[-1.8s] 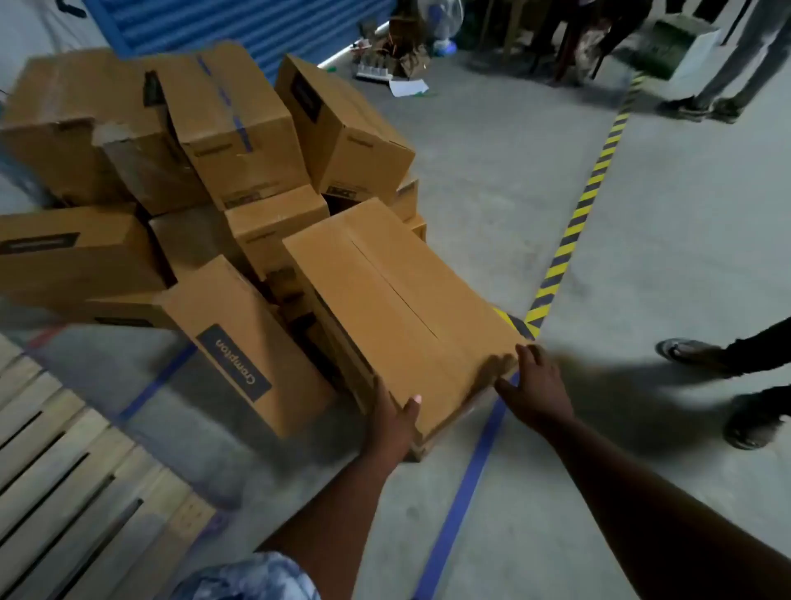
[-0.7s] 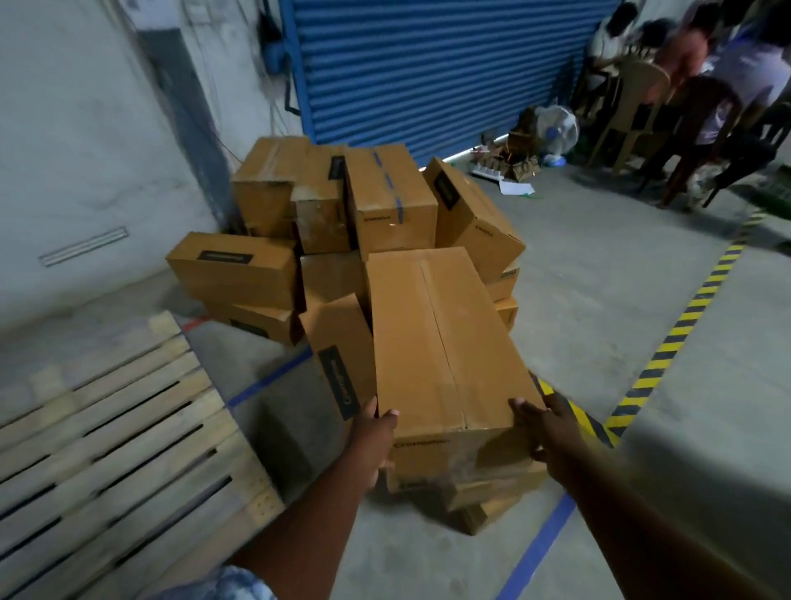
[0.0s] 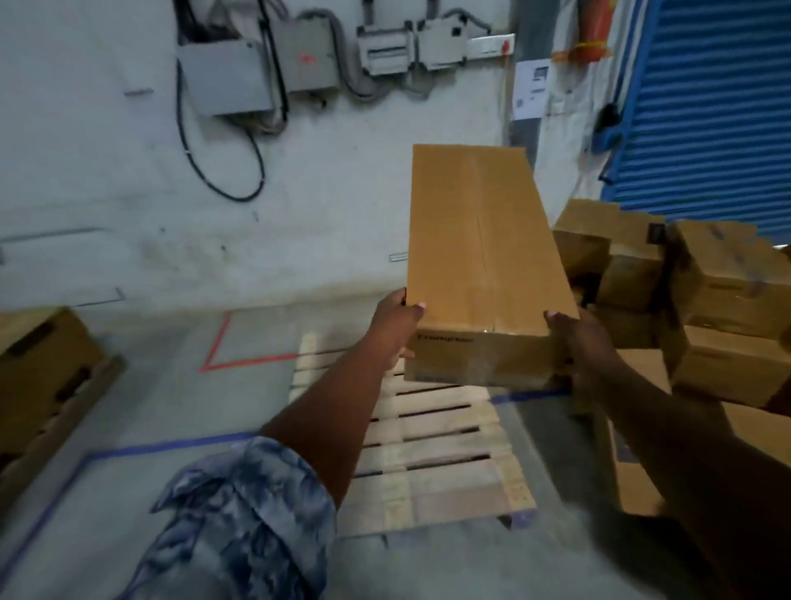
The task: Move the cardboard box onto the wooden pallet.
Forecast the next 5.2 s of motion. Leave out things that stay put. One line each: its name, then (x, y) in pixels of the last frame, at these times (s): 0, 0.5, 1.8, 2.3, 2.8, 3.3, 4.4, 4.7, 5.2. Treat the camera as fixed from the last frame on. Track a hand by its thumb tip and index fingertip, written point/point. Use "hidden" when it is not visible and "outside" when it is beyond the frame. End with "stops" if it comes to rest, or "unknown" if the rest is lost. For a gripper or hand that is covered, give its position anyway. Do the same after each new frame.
brown cardboard box: (482, 260) (343, 273) (338, 341) (340, 360) (336, 362) (327, 359) (310, 354) stops
left hand: (423, 302)/(420, 292) (261, 312)/(261, 305) (267, 342)/(270, 336) (277, 358)/(279, 356) (279, 365)/(280, 364) (272, 362)/(273, 370) (385, 288)/(381, 291) (499, 313)/(493, 318) (752, 413)/(733, 417)
right hand: (544, 309)/(551, 313) (366, 300)/(373, 296) (293, 325)/(314, 335) (313, 355)/(324, 355) (315, 362)/(327, 363) (308, 361)/(318, 361) (470, 304)/(467, 316) (611, 355)/(617, 370) outside

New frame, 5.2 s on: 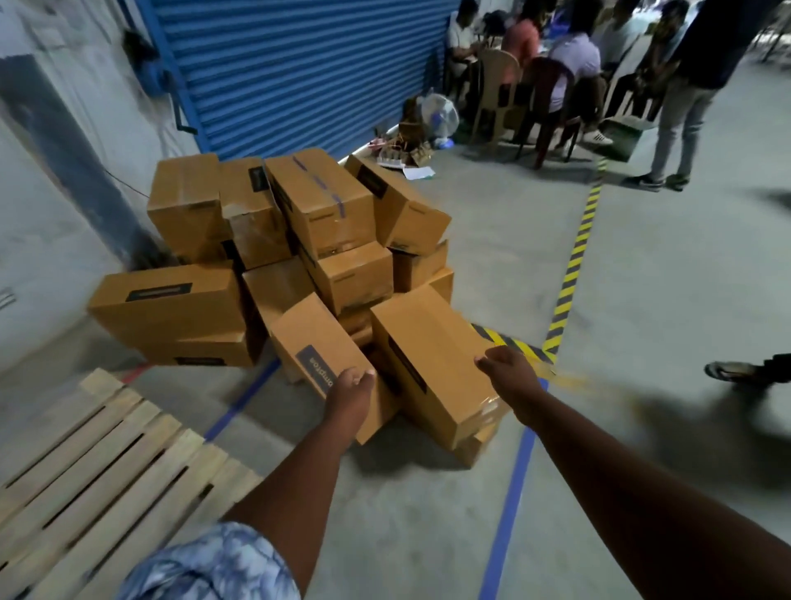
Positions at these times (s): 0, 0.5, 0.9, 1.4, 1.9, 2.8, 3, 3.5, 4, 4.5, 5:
brown cardboard box: (435, 361) (435, 361) (443, 351) (445, 354) (441, 312) (9, 428) outside outside outside outside outside
left hand: (371, 367)/(365, 371) (437, 364)/(426, 368) (454, 379)/(438, 386) (458, 401)/(439, 402) (443, 355)/(418, 356) outside outside outside outside outside outside
right hand: (473, 356)/(485, 366) (492, 351)/(500, 353) (500, 369)/(506, 365) (500, 373)/(502, 376) (503, 327)/(502, 326) (127, 421)/(167, 396) (41, 469)/(73, 438) outside outside outside outside

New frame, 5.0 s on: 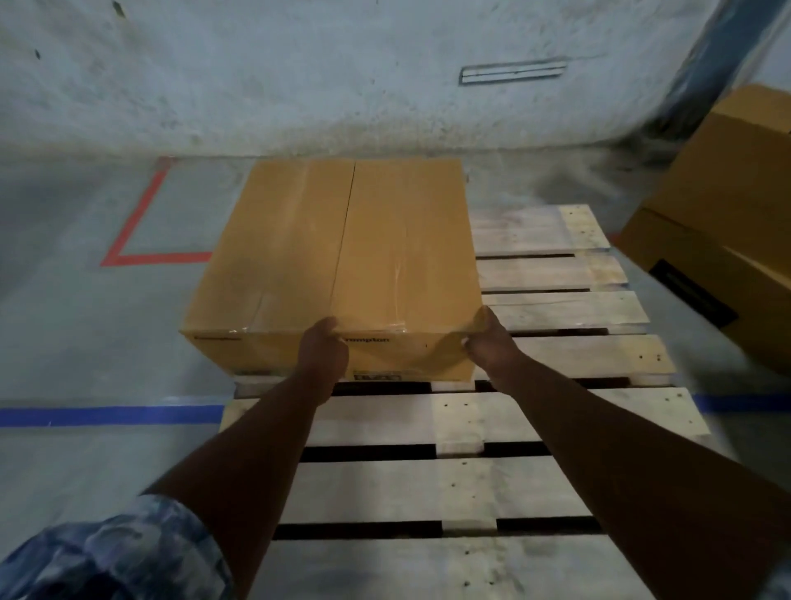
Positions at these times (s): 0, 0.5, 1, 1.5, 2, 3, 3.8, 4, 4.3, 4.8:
left hand: (334, 346)/(339, 326) (339, 358)/(344, 345) (401, 139)/(366, 165) unknown
right hand: (457, 339)/(459, 316) (442, 332)/(454, 313) (554, 197)/(559, 205) unknown

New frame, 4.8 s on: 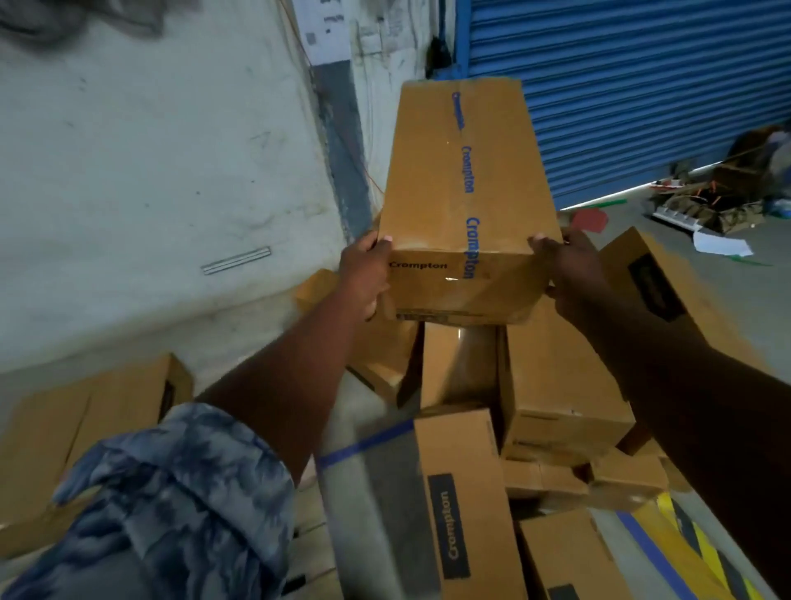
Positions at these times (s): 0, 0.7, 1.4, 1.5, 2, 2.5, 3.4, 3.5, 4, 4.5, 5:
cardboard box with blue-lettered tape: (467, 198) (98, 264) (157, 370) (168, 376) (196, 405) (191, 417) (166, 422) (165, 421) (153, 396) stops
left hand: (391, 238)/(385, 232) outside (83, 430)/(91, 419) (102, 434)/(108, 424) (146, 462)/(152, 452) (142, 486)/(145, 470) (115, 502)/(121, 472) (116, 501)/(124, 473) (123, 428)/(120, 422) (141, 328)/(143, 345) (326, 306)/(324, 328)
right hand: (533, 232)/(539, 231) (145, 301)/(168, 293) (188, 396)/(199, 387) (199, 405)/(210, 397) (224, 431)/(235, 423) (207, 443)/(229, 432) (190, 446)/(205, 433) (191, 448)/(207, 436) (181, 423)/(201, 419) (212, 350)/(224, 351) (452, 331)/(451, 353)

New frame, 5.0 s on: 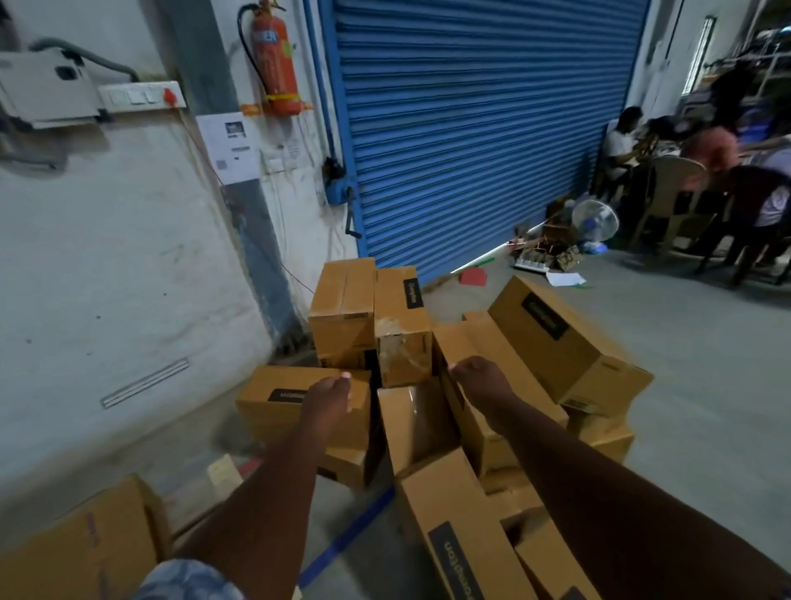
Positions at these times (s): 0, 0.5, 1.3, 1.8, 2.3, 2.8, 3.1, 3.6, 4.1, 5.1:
cardboard box with torn patch: hidden hidden (406, 327) (407, 321) (391, 263) (345, 207) (312, 225) (201, 365) (190, 414) (217, 507)
left hand: (347, 372)/(352, 389) (401, 338)/(404, 356) (384, 325)/(376, 332) (382, 322)/(379, 330) (362, 306)/(363, 299) (337, 303)/(346, 293) (263, 295)/(283, 305) outside/(70, 435) (59, 513)/(72, 508) (178, 572)/(168, 567)
right hand: (452, 364)/(457, 379) (480, 349)/(479, 361) (424, 326)/(418, 336) (422, 314)/(423, 320) (399, 273)/(408, 265) (450, 216)/(459, 224) (399, 240)/(407, 235) (220, 382)/(238, 377) (181, 437)/(207, 420) (249, 519)/(255, 505)

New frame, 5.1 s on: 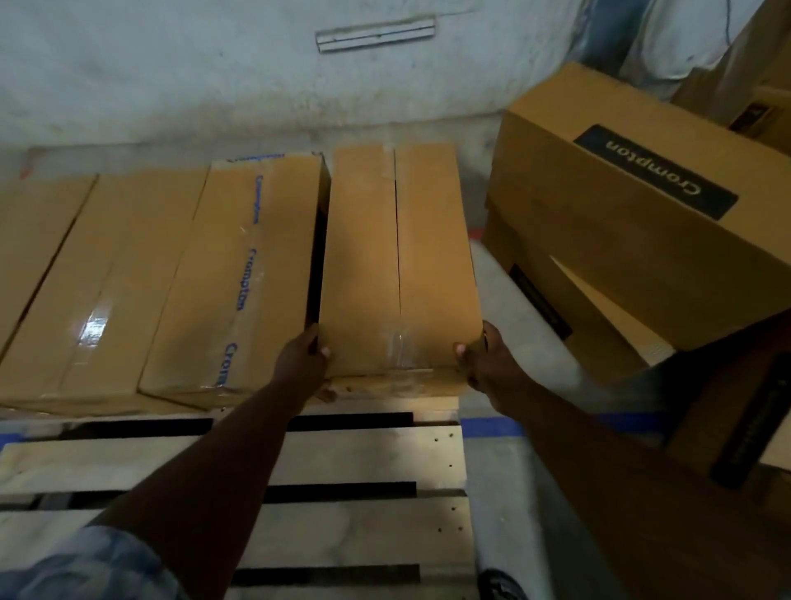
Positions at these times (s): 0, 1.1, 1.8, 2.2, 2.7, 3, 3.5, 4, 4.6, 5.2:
cardboard box with torn patch: (398, 266) (384, 273) (385, 240) (385, 240) (385, 240) (385, 240) (385, 240) (385, 240) (385, 240) hidden
left hand: (326, 346)/(316, 323) (348, 372)/(327, 348) unknown
right hand: (453, 344)/(468, 323) (452, 363)/(471, 341) unknown

